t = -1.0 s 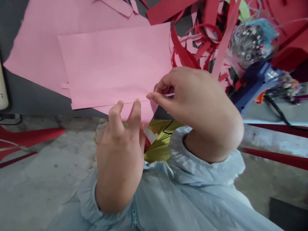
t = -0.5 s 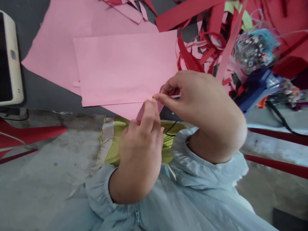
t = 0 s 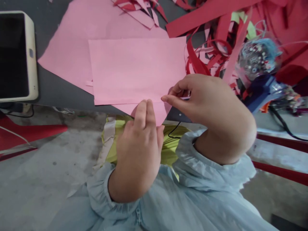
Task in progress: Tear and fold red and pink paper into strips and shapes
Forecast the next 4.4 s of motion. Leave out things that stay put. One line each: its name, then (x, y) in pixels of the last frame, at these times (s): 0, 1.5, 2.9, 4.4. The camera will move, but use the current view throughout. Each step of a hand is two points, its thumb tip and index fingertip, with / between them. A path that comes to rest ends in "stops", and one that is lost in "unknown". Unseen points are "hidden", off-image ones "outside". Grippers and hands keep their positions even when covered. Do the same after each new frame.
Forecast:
left hand: (156, 126)/(151, 103) (159, 126)/(155, 101) (162, 125)/(167, 104) (168, 127)/(161, 102)
right hand: (165, 97)/(170, 102) (171, 97)/(171, 103) (175, 95)/(180, 102) (176, 96)/(174, 100)

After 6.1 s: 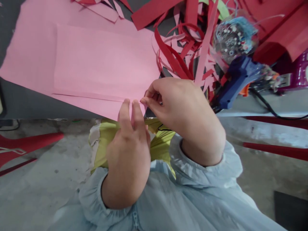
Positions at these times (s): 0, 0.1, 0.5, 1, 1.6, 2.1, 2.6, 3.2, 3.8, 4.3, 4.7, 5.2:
small rectangular pink paper sheet: (104, 65) (104, 65) (105, 64) (107, 65) (107, 65) (107, 65) (105, 66) (106, 69) (105, 72) (105, 72) (105, 73) (97, 72)
left hand: (141, 128)/(135, 103) (141, 128)/(137, 104) (141, 130)/(144, 105) (144, 129)/(148, 106) (141, 130)/(146, 107) (140, 129)/(146, 104) (138, 126)/(141, 100) (106, 124)/(116, 97) (66, 121)/(72, 95) (55, 123)/(59, 95) (61, 121)/(66, 102) (89, 126)/(91, 137)
right hand: (145, 98)/(147, 102) (145, 97)/(148, 101) (152, 96)/(159, 95) (169, 98)/(172, 102) (175, 111)/(181, 118) (172, 119)/(176, 125) (154, 124)/(147, 99) (153, 124)/(149, 99) (153, 124)/(150, 99) (152, 124)/(149, 100) (151, 121)/(147, 98) (121, 102)/(123, 92)

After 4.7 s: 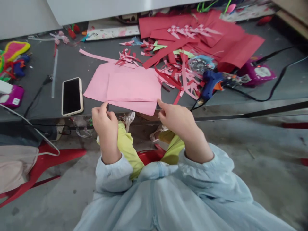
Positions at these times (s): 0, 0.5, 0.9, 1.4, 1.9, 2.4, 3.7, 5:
small rectangular pink paper sheet: (133, 87) (129, 87) (129, 84) (184, 84) (218, 144) (193, 178) (202, 193) (220, 213)
left hand: (108, 115)/(111, 105) (124, 116)/(126, 120) (127, 116)/(129, 119) (142, 123)/(144, 130) (140, 137)/(144, 136) (161, 149)/(160, 148) (185, 174)/(181, 168) (196, 202)/(205, 197)
right hand: (162, 112)/(158, 101) (142, 101)/(142, 98) (145, 94)/(140, 93) (245, 100)/(221, 99) (239, 161)/(238, 160) (224, 175)/(224, 173) (200, 175)/(189, 171) (226, 207)/(234, 216)

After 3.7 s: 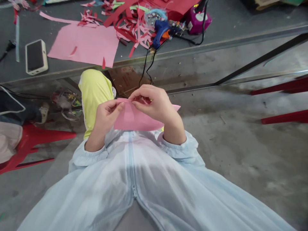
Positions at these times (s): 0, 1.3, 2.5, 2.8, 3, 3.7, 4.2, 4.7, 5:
small rectangular pink paper sheet: (140, 118) (134, 113) (131, 113) (123, 112) (125, 112) (133, 115) (129, 116) (128, 120) (128, 121)
left hand: (125, 104)/(127, 105) (121, 110)/(124, 104) (104, 111)/(108, 105) (97, 110)/(98, 103) (97, 110)/(99, 104) (116, 120)/(128, 111) (128, 119)/(132, 112) (126, 116)/(129, 113) (125, 116)/(129, 115)
right hand: (135, 102)/(129, 103) (138, 108)/(139, 109) (160, 102)/(155, 108) (161, 102)/(156, 105) (161, 101)/(156, 101) (131, 120)/(132, 114) (130, 117)/(133, 114) (130, 118)/(132, 115) (132, 115)/(133, 116)

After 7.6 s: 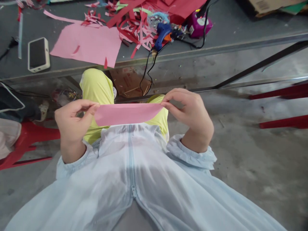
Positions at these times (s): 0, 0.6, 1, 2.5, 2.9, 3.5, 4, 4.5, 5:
small rectangular pink paper sheet: (129, 114) (121, 100) (125, 102) (137, 118) (137, 124) stops
left hand: (97, 106)/(98, 104) (88, 101)/(87, 99) (98, 104)/(97, 102) (129, 105)/(128, 107) (130, 107)/(132, 110) (131, 107)/(131, 111) (131, 107)/(132, 110) (132, 106)/(132, 109) (132, 105)/(131, 107)
right hand: (163, 103)/(164, 109) (178, 94)/(178, 98) (147, 93)/(142, 95) (135, 108)/(136, 106) (131, 108)/(133, 104) (130, 110)/(133, 106) (131, 109)/(134, 106) stops

